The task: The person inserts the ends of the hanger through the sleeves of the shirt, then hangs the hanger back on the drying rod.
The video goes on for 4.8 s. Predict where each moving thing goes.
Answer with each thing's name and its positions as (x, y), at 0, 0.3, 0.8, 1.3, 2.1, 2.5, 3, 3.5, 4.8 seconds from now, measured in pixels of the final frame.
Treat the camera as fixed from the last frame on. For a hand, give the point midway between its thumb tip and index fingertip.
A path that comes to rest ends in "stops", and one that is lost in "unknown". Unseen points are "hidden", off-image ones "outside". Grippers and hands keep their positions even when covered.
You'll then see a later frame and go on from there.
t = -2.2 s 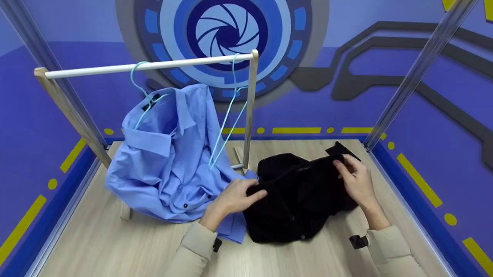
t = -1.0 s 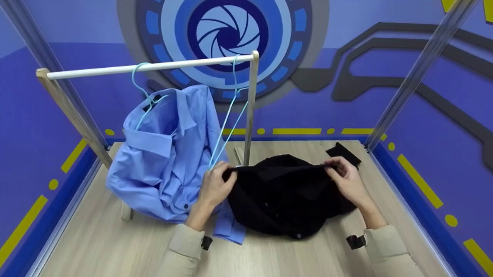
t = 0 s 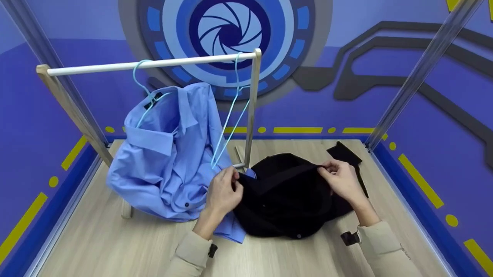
left hand: (240, 183) (257, 191) (257, 184) (250, 177) (245, 171) (239, 171) (214, 160) (212, 146) (227, 138)

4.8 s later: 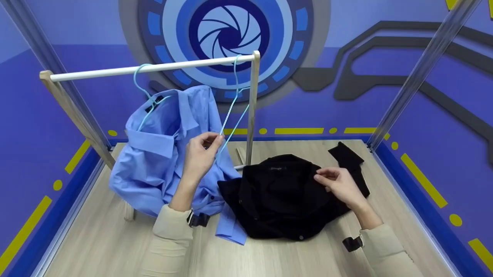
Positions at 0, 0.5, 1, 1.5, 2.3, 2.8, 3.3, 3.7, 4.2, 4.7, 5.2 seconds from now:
light blue wire hanger: (235, 115) (238, 115) (236, 115) (238, 114) (232, 112) (228, 114) (221, 119) (217, 128) (213, 135) (209, 145) (206, 151)
left hand: (227, 140) (228, 139) (226, 138) (225, 137) (219, 138) (215, 142) (209, 149) (203, 157) (195, 165) (189, 170) (182, 175)

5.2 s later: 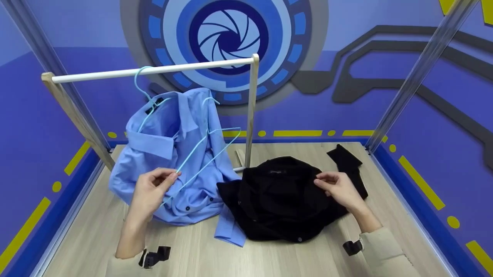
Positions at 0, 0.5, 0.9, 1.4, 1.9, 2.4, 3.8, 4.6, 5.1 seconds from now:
light blue wire hanger: (206, 152) (203, 157) (205, 161) (207, 165) (213, 167) (226, 176) (251, 185) (264, 183) (273, 183)
left hand: (181, 177) (175, 180) (172, 184) (170, 187) (172, 190) (180, 193) (208, 195) (222, 195) (231, 195)

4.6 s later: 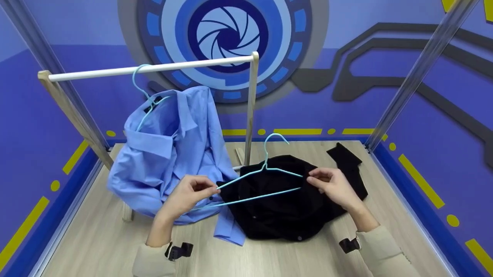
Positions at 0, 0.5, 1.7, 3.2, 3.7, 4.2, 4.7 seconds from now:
light blue wire hanger: (264, 182) (273, 182) (283, 184) (289, 185) (290, 185) (292, 187) (294, 187)
left hand: (222, 194) (230, 194) (246, 193) (253, 193) stops
right hand: (310, 181) (307, 181) (302, 183) (297, 183) (298, 179) (301, 174) (301, 177)

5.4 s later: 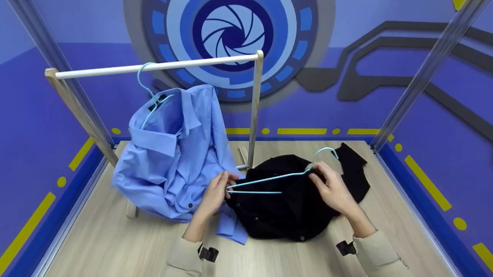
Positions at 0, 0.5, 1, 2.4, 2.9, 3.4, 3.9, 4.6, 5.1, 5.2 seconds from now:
left hand: (237, 178) (242, 193) (246, 199) (236, 185) (234, 181) (235, 180) (240, 182) (252, 188) (252, 194) (253, 193)

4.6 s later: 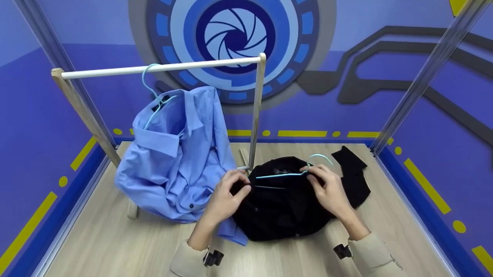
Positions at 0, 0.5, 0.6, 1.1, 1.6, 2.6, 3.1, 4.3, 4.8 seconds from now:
light blue wire hanger: (301, 182) (298, 182) (298, 182) (296, 184) (295, 184) (293, 187) (290, 187) stops
right hand: (307, 175) (303, 177) (302, 177) (301, 178) (300, 179) (296, 178) (299, 178) (306, 178) (307, 176)

